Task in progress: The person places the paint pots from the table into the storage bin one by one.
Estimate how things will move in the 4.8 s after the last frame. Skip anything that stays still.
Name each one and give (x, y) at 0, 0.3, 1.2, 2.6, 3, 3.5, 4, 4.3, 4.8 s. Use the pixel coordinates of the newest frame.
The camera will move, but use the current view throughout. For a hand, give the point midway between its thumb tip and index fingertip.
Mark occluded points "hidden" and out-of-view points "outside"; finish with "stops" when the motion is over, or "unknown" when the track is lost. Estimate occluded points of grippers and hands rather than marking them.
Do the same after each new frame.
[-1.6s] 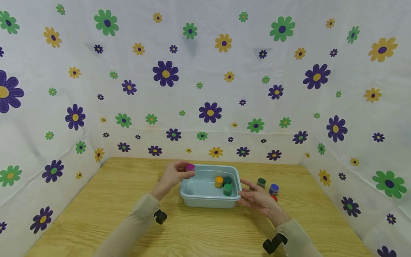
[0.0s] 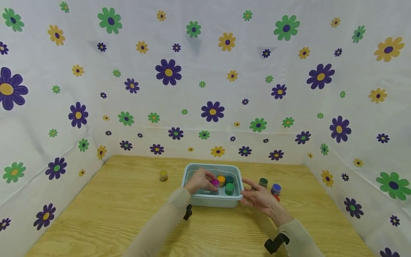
left hand: (218, 184) (218, 186) (219, 186) (213, 167) (201, 165) (186, 166) (173, 167) (167, 168) (167, 170)

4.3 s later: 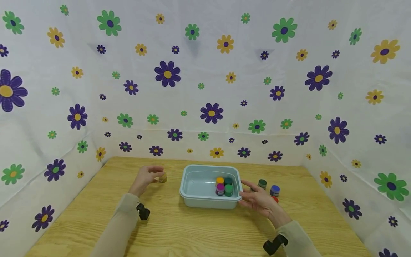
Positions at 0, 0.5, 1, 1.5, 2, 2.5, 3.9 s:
ochre yellow paint pot: (162, 177) (162, 177) (162, 176) (164, 177) (167, 171) (176, 166) (202, 171)
left hand: (166, 169) (166, 171) (168, 173) (169, 174) (172, 169) (182, 163) (206, 168)

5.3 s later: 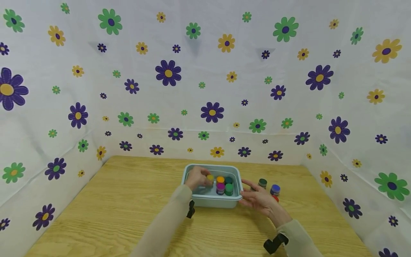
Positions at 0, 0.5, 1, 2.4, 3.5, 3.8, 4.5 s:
left hand: (213, 178) (211, 180) (212, 179) (209, 166) (192, 170) (188, 173) (188, 176)
right hand: (242, 184) (242, 183) (242, 184) (242, 184) (245, 183) (249, 181) (255, 187)

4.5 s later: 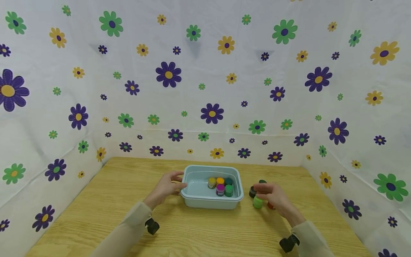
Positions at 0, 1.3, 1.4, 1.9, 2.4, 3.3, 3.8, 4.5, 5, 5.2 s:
lime green paint pot: (258, 203) (254, 205) (253, 205) (251, 197) (250, 186) (227, 180) (216, 181) (212, 183) (212, 186) (212, 187)
right hand: (255, 188) (251, 201) (250, 201) (248, 192) (246, 180) (225, 177) (215, 177) (211, 179) (211, 182) (211, 184)

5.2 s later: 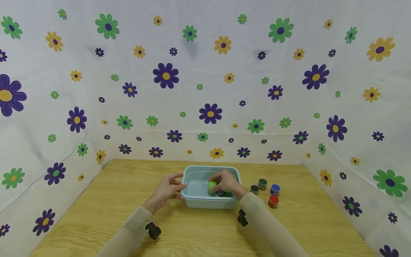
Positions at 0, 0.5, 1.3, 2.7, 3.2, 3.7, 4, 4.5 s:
right hand: (211, 184) (211, 185) (213, 184) (244, 176) (261, 180) (269, 188) (271, 193) (271, 198)

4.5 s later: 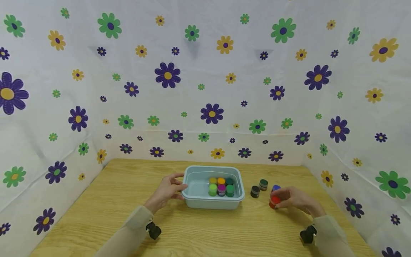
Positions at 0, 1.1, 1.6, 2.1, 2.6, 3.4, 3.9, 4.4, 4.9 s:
red paint pot: (275, 202) (266, 196) (257, 192) (248, 186) (237, 180) (213, 178) (203, 175) stops
right hand: (272, 198) (263, 193) (255, 190) (246, 183) (234, 178) (210, 176) (201, 173) stops

